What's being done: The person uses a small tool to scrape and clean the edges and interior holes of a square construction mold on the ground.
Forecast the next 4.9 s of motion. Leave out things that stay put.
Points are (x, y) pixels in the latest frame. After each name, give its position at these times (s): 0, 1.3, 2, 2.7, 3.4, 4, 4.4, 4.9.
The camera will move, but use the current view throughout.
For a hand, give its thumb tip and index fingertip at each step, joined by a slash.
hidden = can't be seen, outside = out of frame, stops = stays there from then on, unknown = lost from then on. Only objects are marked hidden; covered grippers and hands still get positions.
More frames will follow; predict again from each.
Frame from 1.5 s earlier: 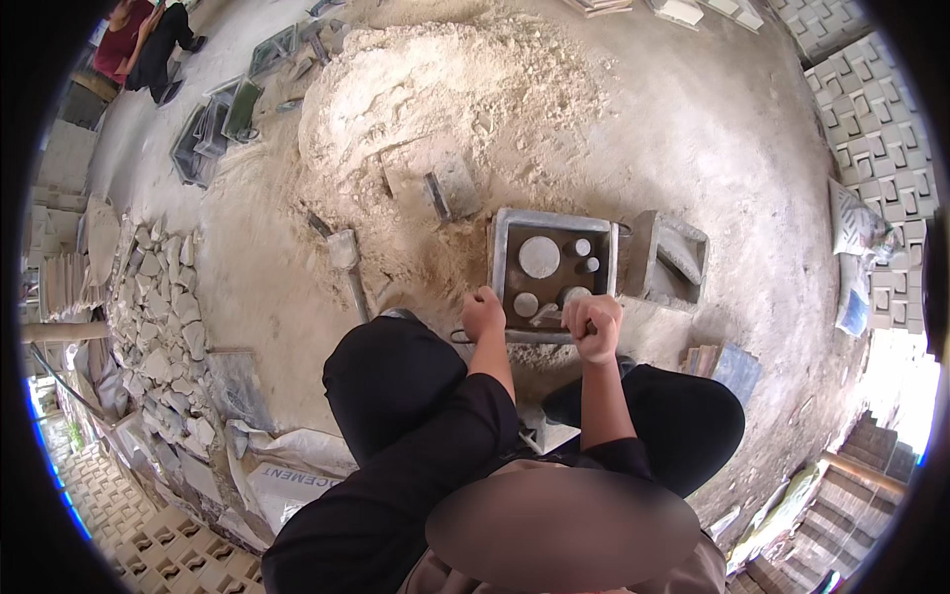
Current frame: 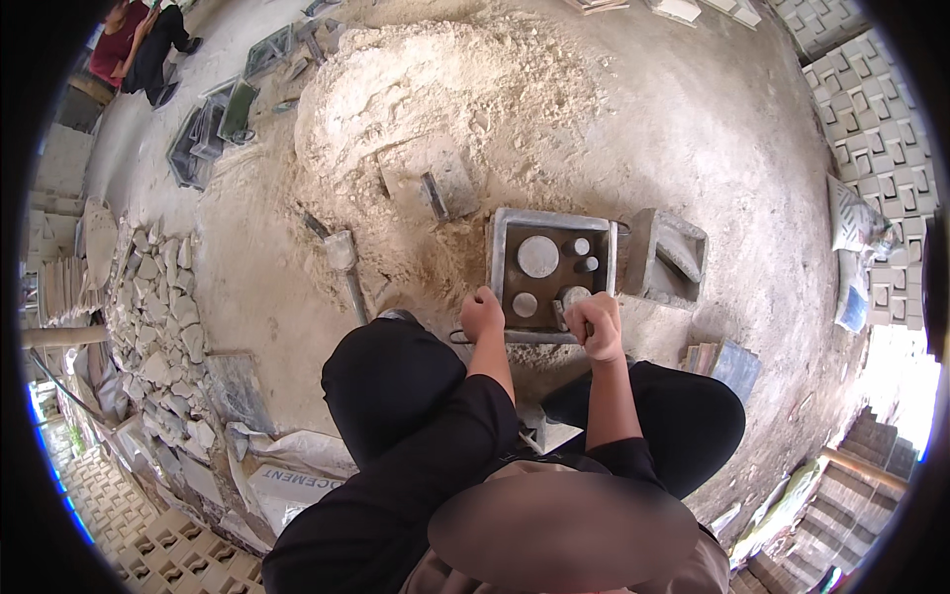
small metal T-shaped tamping tool: (564, 315) (568, 304) (571, 278) (564, 249) (579, 225) (571, 267) (548, 287) (523, 285)
right hand: (584, 305)/(588, 336) (621, 295)/(604, 326) (631, 248)/(611, 277) (605, 197)/(582, 226) (619, 196)/(610, 226) (617, 240)/(609, 273) (582, 296)/(585, 311) (556, 283)/(556, 301)

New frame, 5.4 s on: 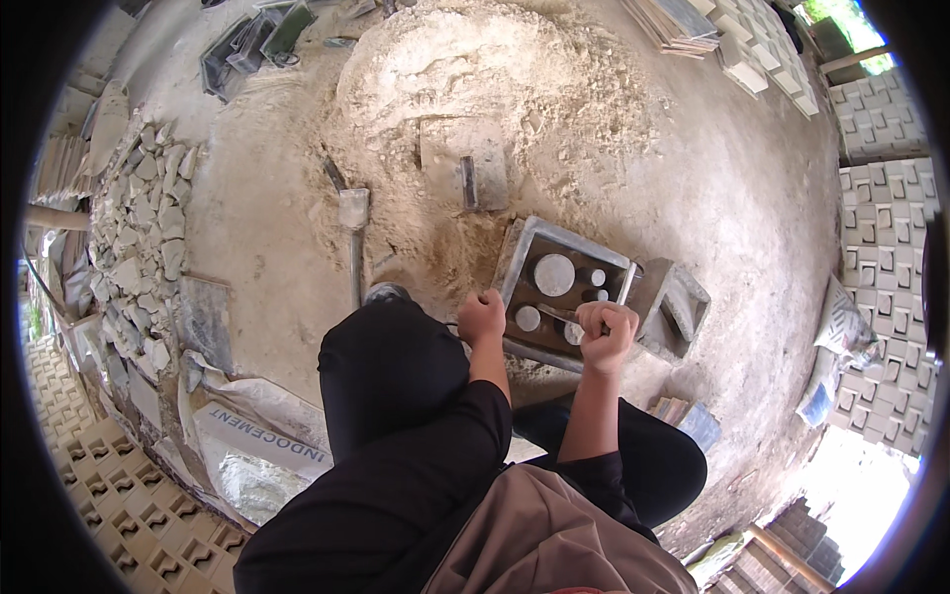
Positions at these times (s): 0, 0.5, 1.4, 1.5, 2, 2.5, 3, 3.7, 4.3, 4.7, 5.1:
small metal T-shaped tamping tool: (561, 315) (544, 304) (560, 308) (566, 320) (552, 306) (548, 297) (547, 295) (539, 276) (539, 293) (532, 314) (523, 330)
right hand: (611, 316)/(603, 337) (591, 315)/(588, 337) (604, 306)/(593, 329) (599, 312)/(588, 332) (604, 320)/(585, 335) (600, 299)/(582, 321) (600, 283)/(589, 311) (589, 251)/(572, 282) (583, 269)/(572, 302) (574, 298)/(564, 329) (560, 320)/(558, 348)

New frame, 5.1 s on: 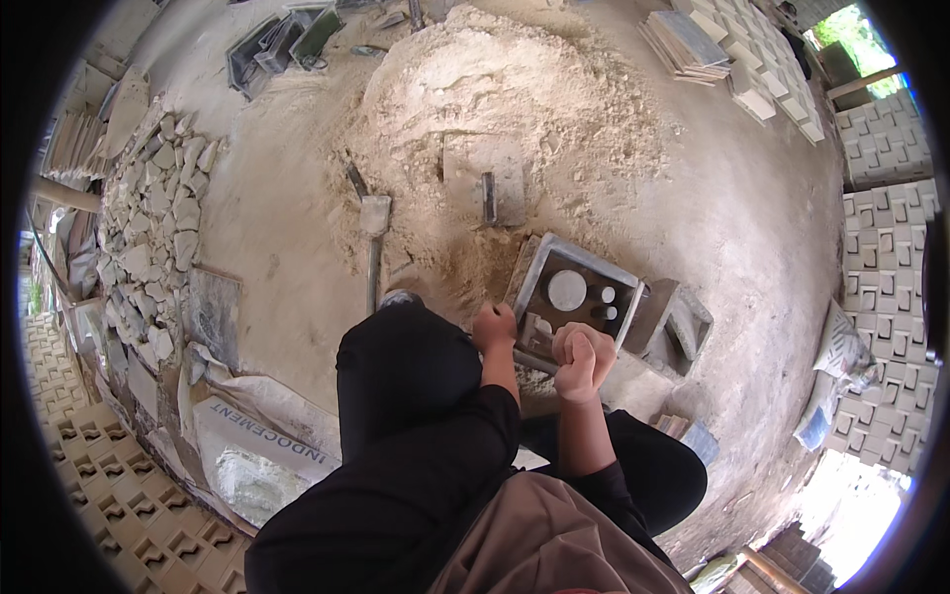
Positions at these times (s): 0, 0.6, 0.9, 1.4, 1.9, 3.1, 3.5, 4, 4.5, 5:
small metal T-shaped tamping tool: (540, 336) (547, 338) (550, 314) (568, 261) (583, 270) (552, 335) (568, 305) (575, 289) (566, 317) (567, 294)
right hand: (576, 327)/(572, 354) (595, 328)/(585, 353) (594, 288)/(581, 312) (606, 222)/(602, 244) (627, 253)/(613, 280) (569, 338)/(562, 358) (601, 284)/(586, 311) (617, 271)/(597, 302) (576, 283)/(571, 324) (596, 270)/(571, 309)

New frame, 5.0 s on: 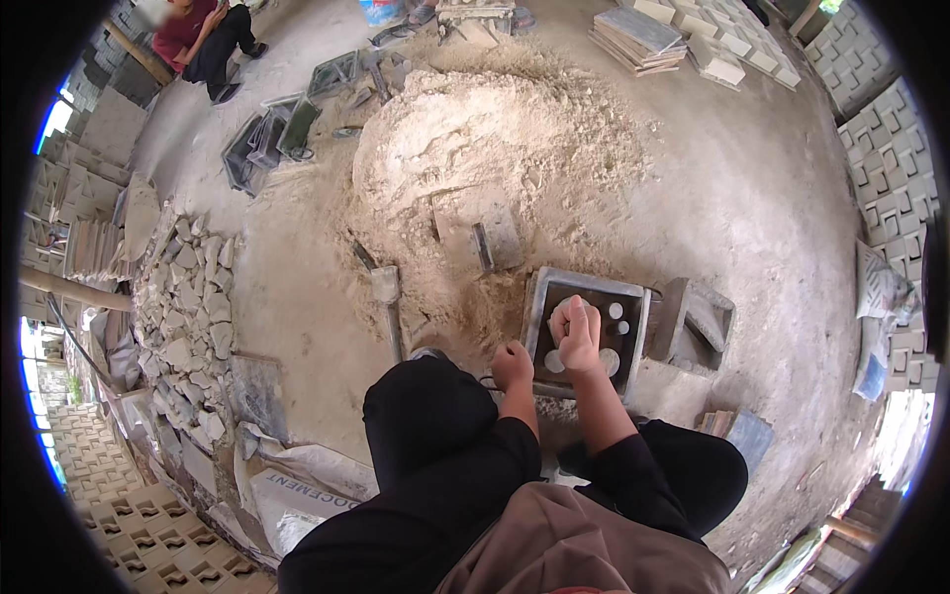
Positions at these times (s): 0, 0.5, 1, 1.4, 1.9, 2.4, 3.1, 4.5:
small metal T-shaped tamping tool: (561, 325) (558, 322) (562, 329) (552, 333) (558, 329) (567, 327) (563, 329) (575, 287)
right hand: (582, 296)/(569, 338) (599, 291)/(584, 334) (599, 294)/(582, 333) (597, 305)/(574, 342) (604, 304)/(581, 339) (633, 307)/(599, 338) (627, 308)/(597, 342) (611, 265)/(603, 300)

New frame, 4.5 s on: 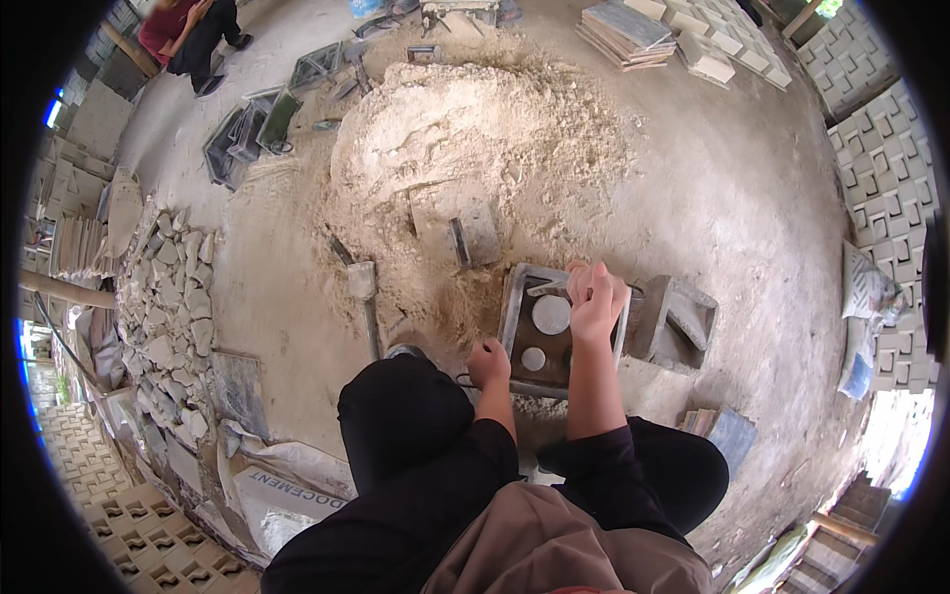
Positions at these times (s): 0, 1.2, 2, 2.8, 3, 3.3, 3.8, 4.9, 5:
small metal T-shaped tamping tool: (551, 287) (551, 284) (597, 284) (580, 291) (568, 289) (564, 290) (557, 297) (584, 288) (581, 292)
right hand: (588, 265)/(580, 300) (600, 264)/(582, 292) (652, 262)/(633, 290) (628, 271)/(612, 301) (604, 279)/(591, 309) (597, 284)/(588, 315) (591, 299)/(581, 319) (640, 268)/(622, 297) (639, 279)/(622, 306)

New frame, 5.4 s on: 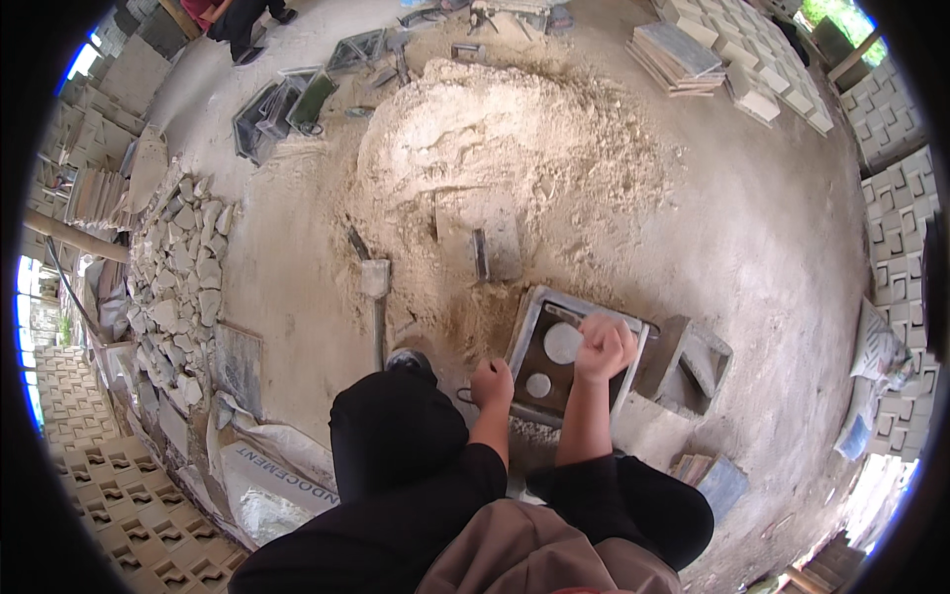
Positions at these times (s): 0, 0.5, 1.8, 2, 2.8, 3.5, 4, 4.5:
small metal T-shaped tamping tool: (566, 316) (568, 313) (592, 327) (606, 323) (636, 333) (642, 346) (650, 362) (665, 353)
right hand: (612, 327)/(597, 345) (618, 310)/(607, 335) (639, 313)/(628, 338) (655, 317)/(646, 341) (679, 335)/(672, 355) (694, 327)/(682, 353) (707, 338)/(686, 364) (728, 316)/(708, 337)

